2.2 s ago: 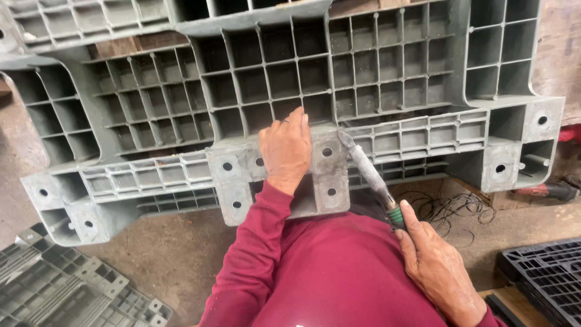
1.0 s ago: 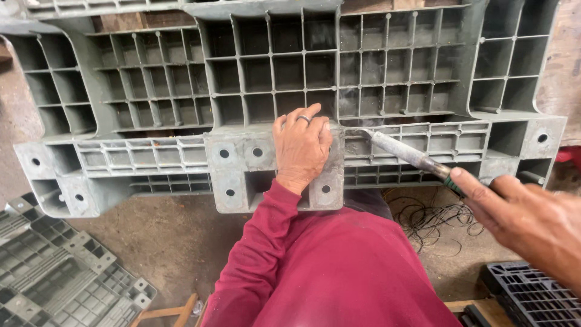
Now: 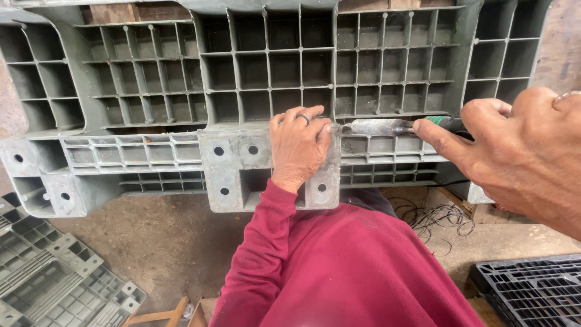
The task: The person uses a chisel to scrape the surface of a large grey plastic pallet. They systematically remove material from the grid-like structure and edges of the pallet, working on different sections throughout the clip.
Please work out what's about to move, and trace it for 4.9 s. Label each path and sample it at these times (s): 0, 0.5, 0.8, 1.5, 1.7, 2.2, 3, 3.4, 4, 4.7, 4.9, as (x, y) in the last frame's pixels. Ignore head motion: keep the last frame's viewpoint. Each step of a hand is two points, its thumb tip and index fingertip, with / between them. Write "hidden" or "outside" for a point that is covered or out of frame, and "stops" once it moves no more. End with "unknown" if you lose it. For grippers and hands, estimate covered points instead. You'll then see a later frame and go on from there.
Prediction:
soldering iron with green and black handle and chisel tip: (410, 126) (412, 128) (419, 131) (436, 154) (446, 167) (472, 221) (444, 214) (425, 230) (419, 225) (415, 226) (415, 227)
left hand: (327, 129)/(327, 124) (327, 128)/(326, 124) (323, 127)/(323, 120) (319, 125)/(319, 117) (315, 130)/(315, 120) (393, 155)/(388, 133) (370, 159)/(373, 130) (378, 153)/(368, 140) (391, 143)/(387, 139) (386, 151)/(386, 137) (381, 156)/(383, 141)
right hand: (486, 144)/(429, 128) (485, 150)/(430, 134) (496, 154)/(437, 138) (478, 179)/(461, 147) (477, 198)/(477, 164) (468, 273)/(467, 238) (435, 255)/(446, 224) (423, 266)/(443, 234) (418, 259)/(436, 237) (411, 259)/(435, 232) (413, 260)/(435, 238)

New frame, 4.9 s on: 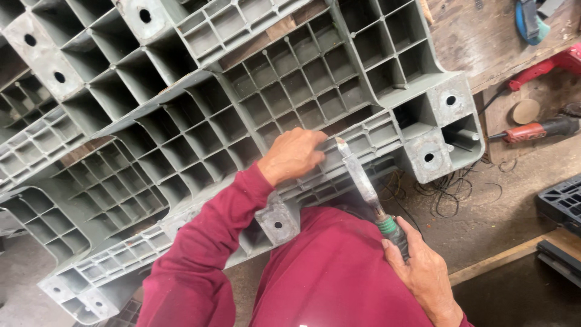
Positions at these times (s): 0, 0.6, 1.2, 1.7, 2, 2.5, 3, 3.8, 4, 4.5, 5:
soldering iron with green and black handle and chisel tip: (379, 211) (379, 210) (379, 219) (373, 217) (370, 217) (369, 217) (368, 215) (367, 218) (366, 216) (365, 215) (381, 218)
right hand: (385, 244)/(402, 216) (386, 242)/(400, 214) (386, 251)/(402, 225) (377, 246)/(396, 221) (373, 246)/(393, 220) (371, 246)/(391, 220) (371, 246)/(390, 220) (370, 248)/(391, 221) (369, 248)/(390, 220) (366, 246)/(388, 219) (384, 249)/(402, 221)

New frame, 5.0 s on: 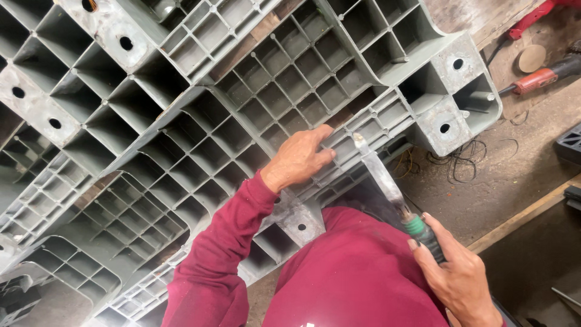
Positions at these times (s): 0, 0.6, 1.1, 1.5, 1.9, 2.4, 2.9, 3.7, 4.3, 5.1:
soldering iron with green and black handle and chisel tip: (405, 213) (400, 205) (425, 183) (443, 148) (447, 112) (467, 99) (451, 111) (446, 111) (452, 109) (441, 105)
left hand: (331, 154)/(330, 136) (333, 162)/(326, 140) (333, 162)/(325, 142) (347, 170)/(329, 142) (356, 163)/(334, 124) (355, 158)/(331, 122) (354, 159)/(333, 123) (355, 158)/(333, 122) (352, 158)/(329, 123) (348, 158)/(327, 122)
right hand: (413, 244)/(427, 214) (414, 245)/(430, 204) (461, 218)/(466, 180) (485, 171)/(480, 139) (486, 129)/(479, 97) (500, 110)/(488, 82) (487, 114)/(480, 95) (482, 120)/(490, 106) (490, 112)/(499, 105) (474, 112)/(483, 99)

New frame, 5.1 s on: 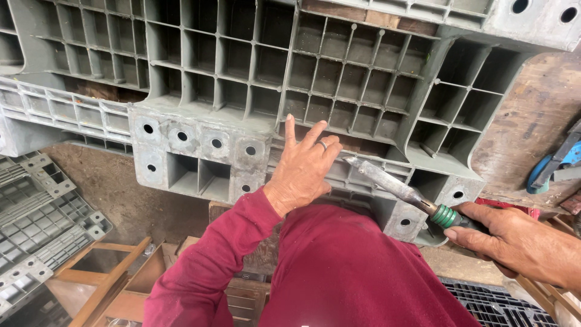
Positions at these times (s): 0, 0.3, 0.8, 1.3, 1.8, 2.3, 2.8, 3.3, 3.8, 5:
soldering iron with green and black handle and chisel tip: (427, 206) (426, 207) (429, 209) (431, 206) (436, 194) (434, 191) (430, 199) (416, 203) (417, 203) (427, 195)
right hand: (448, 234)/(456, 227) (449, 235)/(458, 227) (450, 235)/(451, 223) (456, 232)/(459, 218) (463, 220)/(472, 209) (461, 217)/(470, 210) (456, 224)/(463, 210) (444, 233)/(449, 229) (446, 231)/(448, 230) (463, 237)/(453, 187)

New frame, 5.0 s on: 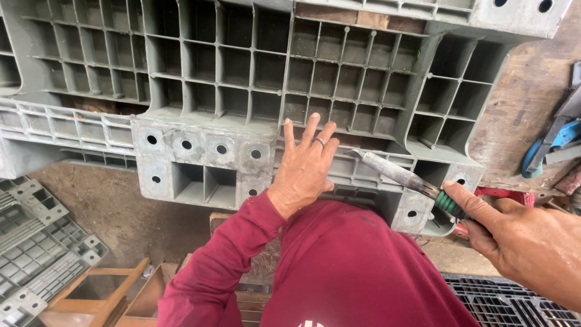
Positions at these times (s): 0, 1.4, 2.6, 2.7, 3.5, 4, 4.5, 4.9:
soldering iron with green and black handle and chisel tip: (428, 191) (431, 191) (343, 168) (343, 170) (288, 184) (279, 203) (282, 201) (287, 206)
left hand: (331, 187)/(334, 141) (333, 188)/(335, 136) (364, 203)/(366, 206) (365, 208)/(368, 208) (272, 223)/(264, 195) (257, 237)/(250, 195) (259, 236)/(253, 195) (264, 240)/(260, 198)
right hand: (467, 229)/(453, 182) (473, 224)/(458, 186) (337, 234)/(363, 215) (338, 234)/(361, 215) (428, 233)/(429, 229) (432, 191)/(451, 183) (432, 192)/(452, 184) (378, 168)/(380, 158)

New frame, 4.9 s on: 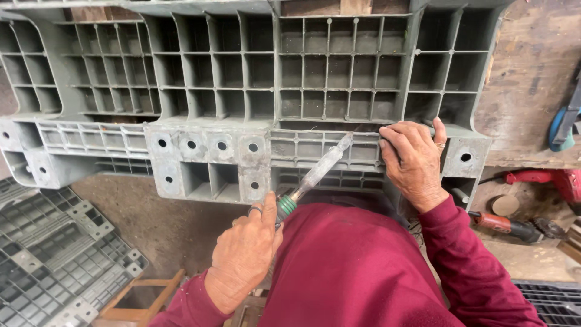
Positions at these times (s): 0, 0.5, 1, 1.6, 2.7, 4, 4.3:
soldering iron with green and black handle and chisel tip: (297, 193) (297, 190) (289, 157) (290, 142) (305, 128) (280, 169) (285, 174)
left hand: (280, 229)/(269, 191) (269, 222)/(267, 188) (248, 170)/(249, 167) (245, 144)/(247, 143) (268, 104)/(261, 102) (254, 200)/(259, 156) (263, 204)/(261, 165)
right hand: (383, 142)/(382, 131) (380, 139)/(377, 130) (381, 138)/(376, 127) (375, 145)/(371, 137) (375, 137)/(375, 131) (379, 141)/(378, 134) (382, 139)/(382, 131)

